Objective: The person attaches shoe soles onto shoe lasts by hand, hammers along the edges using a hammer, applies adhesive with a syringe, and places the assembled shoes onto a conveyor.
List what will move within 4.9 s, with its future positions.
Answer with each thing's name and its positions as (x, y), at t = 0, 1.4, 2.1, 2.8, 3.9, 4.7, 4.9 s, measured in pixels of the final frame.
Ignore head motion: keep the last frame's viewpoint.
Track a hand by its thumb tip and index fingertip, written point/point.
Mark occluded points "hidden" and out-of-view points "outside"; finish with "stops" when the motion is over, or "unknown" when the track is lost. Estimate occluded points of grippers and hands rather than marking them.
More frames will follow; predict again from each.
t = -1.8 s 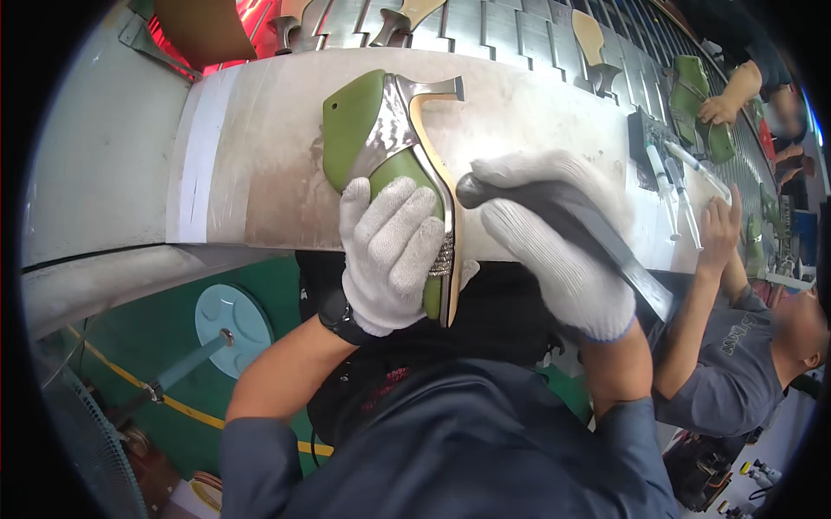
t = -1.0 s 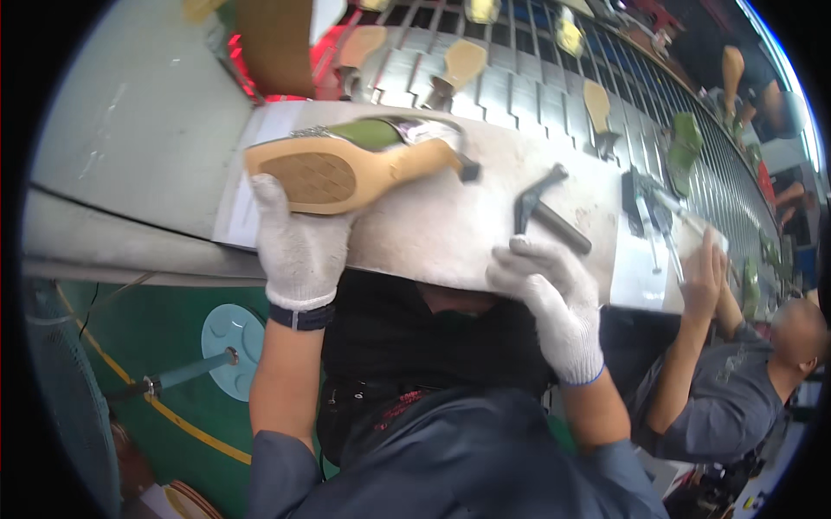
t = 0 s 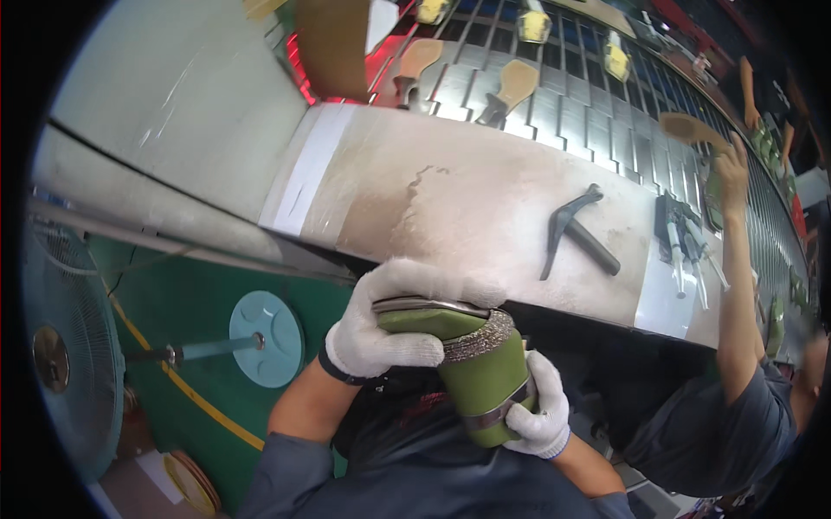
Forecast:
green last with silver heeled sandal: (467, 363) (607, 108) stops
green last with silver sandal upper: (534, 22) (534, 22) (541, 19) (467, 70) (415, 166) (407, 171) (348, 181)
tan sole with silver heel: (512, 90) (544, 78) (549, 115) (565, 113) (498, 184) (520, 201) (526, 273)
left hand: (433, 354)/(457, 250) (474, 246)/(477, 204) (555, 48)/(517, 17) (448, 116)/(418, 63) (398, 212)/(366, 171) (368, 219)/(342, 181) (340, 176)/(316, 125)
right hand: (489, 413)/(496, 399) (514, 113)/(513, 106) (519, 179)/(524, 161) (522, 155)/(527, 147) (520, 215)/(510, 237) (521, 274)/(525, 259) (555, 357)/(565, 335)

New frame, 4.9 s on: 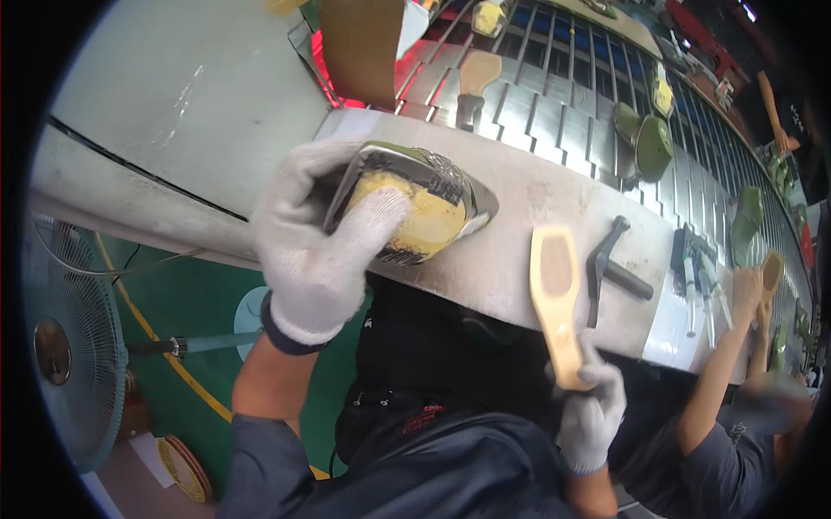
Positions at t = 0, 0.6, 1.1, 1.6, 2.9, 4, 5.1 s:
green last with silver sandal upper: (409, 205) (512, 233) (526, 223) (523, 229) (511, 238) (412, 199) (459, 224)
tan sole with silver heel: (558, 301) (594, 356) (534, 304) (529, 303) (574, 255) (435, 308) (433, 283)
left hand: (398, 197)/(375, 140) (512, 160)/(513, 85) (553, 246)/(578, 172) (548, 374)/(579, 187) (551, 111)/(604, 117) (411, 225)/(385, 212) (417, 280)/(406, 225)
right hand: (575, 380)/(586, 361) (554, 373)/(532, 351) (517, 327)/(496, 337) (507, 335)/(485, 329) (577, 256)/(548, 237) (430, 342)/(440, 337) (468, 298)/(483, 285)

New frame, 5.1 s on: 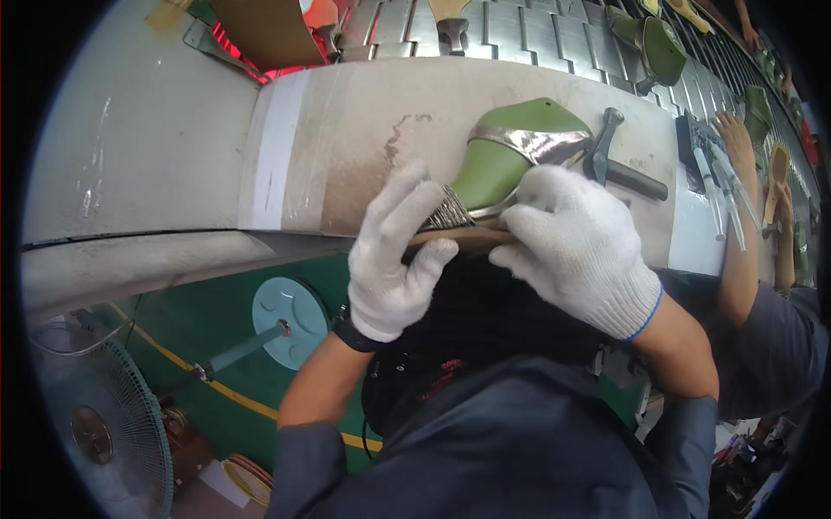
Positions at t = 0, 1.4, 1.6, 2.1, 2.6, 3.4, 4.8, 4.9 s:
green last with silver sandal upper: (500, 169) (486, 222) (482, 219) (489, 221) (491, 200) (534, 202) (425, 197) (426, 207)
tan sole with silver heel: (467, 237) (513, 261) (508, 255) (513, 256) (521, 203) (577, 211) (461, 215) (467, 214)
left hand: (448, 239)/(418, 177) (459, 68)/(523, 112) (446, 59)/(525, 110) (471, 61)/(532, 119) (525, 61)/(534, 81) (599, 83)/(605, 90) (413, 220)/(349, 161) (431, 235)/(371, 175)
right hand: (510, 244)/(524, 226) (525, 226)/(533, 191) (512, 213)/(520, 178) (534, 203)/(530, 156) (591, 108)/(568, 98) (568, 134)/(587, 105) (502, 236)/(489, 160) (506, 226)/(491, 152)

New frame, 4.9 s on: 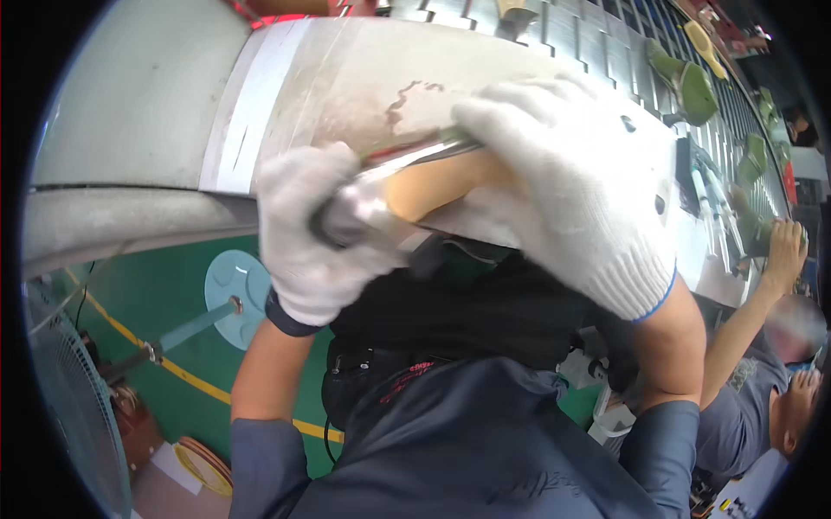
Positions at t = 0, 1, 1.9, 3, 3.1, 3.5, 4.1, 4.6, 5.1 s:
black cobbler's hammer: (644, 171) (644, 171) (644, 171) (630, 178) (631, 179) (689, 149) (684, 50) (669, 65) (614, 152)
green last with silver sandal upper: (390, 169) (429, 163) (430, 155) (496, 116) (501, 123) (503, 109) (499, 104) (508, 116) (510, 130)
tan sole with silver heel: (435, 182) (454, 231) (457, 240) (528, 139) (527, 138) (530, 135) (530, 132) (524, 136) (524, 143)
left hand: (391, 203)/(333, 125) (431, 203)/(427, 166) (425, 191)/(413, 186) (493, 159)/(491, 60) (508, 153)/(507, 51) (526, 127)/(516, 54) (524, 102)/(513, 58) (516, 80)/(515, 64) (527, 79)/(518, 64)
right hand: (477, 201)/(470, 117) (482, 158)/(490, 140) (464, 189)/(482, 162) (631, 190)/(623, 152) (626, 192)/(614, 148) (617, 128)/(596, 109) (590, 43)/(572, 40) (583, 95)/(580, 79) (544, 183)/(558, 128)

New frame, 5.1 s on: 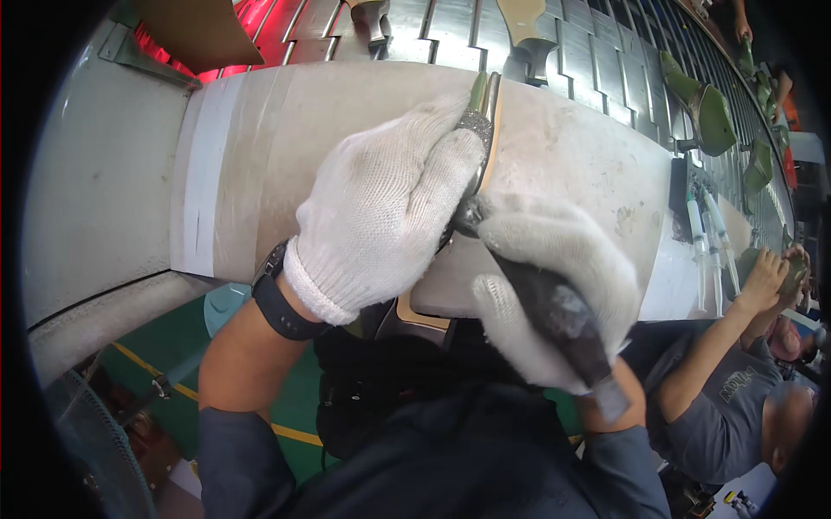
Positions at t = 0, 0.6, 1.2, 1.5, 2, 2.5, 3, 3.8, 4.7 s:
black cobbler's hammer: (545, 301) (543, 373) (501, 336) (649, 228) (574, 95) (593, 188) (714, 480) (530, 348) (536, 367)
green last with silver sandal upper: (448, 208) (413, 213) (419, 211) (434, 200) (428, 191) (252, 73) (535, 275) (374, 212) (377, 215)
tan sole with silver heel: (465, 223) (447, 238) (450, 227) (465, 202) (461, 199) (357, 118) (576, 274) (434, 225) (440, 217)
left hand: (463, 142)/(460, 111) (400, 178)/(413, 136) (412, 179)/(417, 125) (473, 202)/(450, 105) (458, 203)/(452, 98) (452, 204)/outside (586, 282)/(695, 138) (448, 281)/(417, 254) (427, 294)/(425, 282)
right hand: (481, 285)/(493, 224) (476, 366)/(494, 319) (454, 305)/(456, 267) (607, 186)/(600, 148) (523, 53)/(505, 50) (554, 148)/(543, 136) (606, 486)/(708, 405) (483, 334)/(489, 299) (470, 368)/(477, 322)

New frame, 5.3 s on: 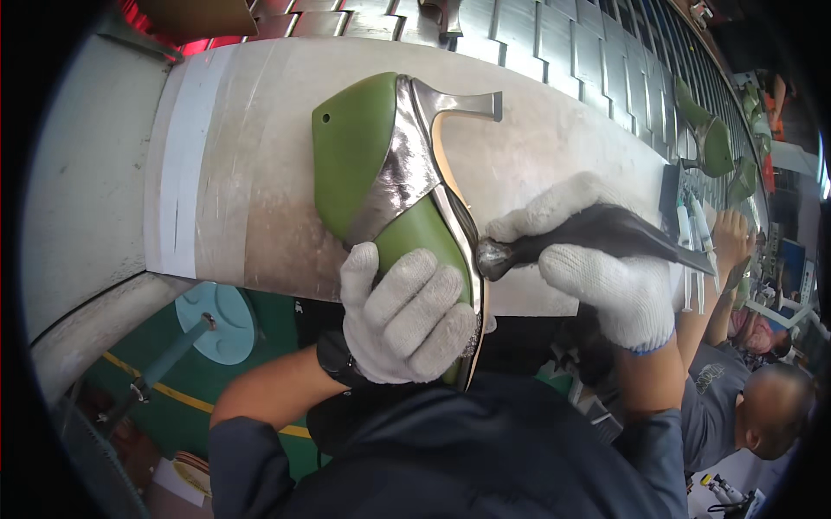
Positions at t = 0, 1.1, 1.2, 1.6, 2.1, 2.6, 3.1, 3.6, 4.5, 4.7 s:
black cobbler's hammer: (591, 236) (560, 198) (553, 189) (563, 144) (559, 168) (571, 142) (565, 195) (605, 311) (597, 237) (600, 282)
green last with silver sandal upper: (403, 214) (407, 215) (406, 213) (409, 219) (418, 220) (427, 220) (434, 231) (430, 224) (446, 217) (488, 294)
tan sole with silver heel: (465, 214) (474, 230) (475, 231) (477, 235) (472, 219) (476, 217) (481, 233) (487, 241) (498, 218) (535, 293)
left hand: (478, 310)/(469, 304) (474, 311)/(481, 313) (475, 313)/(481, 315) (477, 320)/(485, 319) (424, 238)/(409, 106) (419, 231)/(423, 111) (426, 241)/(477, 130) (458, 236)/(502, 201) (464, 99)/(466, 80) (522, 191)/(531, 167)
right hand: (542, 262)/(529, 223) (500, 209)/(493, 173) (496, 188)/(487, 158) (489, 183)/(472, 142) (508, 148)/(489, 131) (493, 150)/(475, 131) (514, 170)/(494, 163) (566, 305)/(544, 268) (599, 194)/(572, 185) (604, 248)/(574, 237)

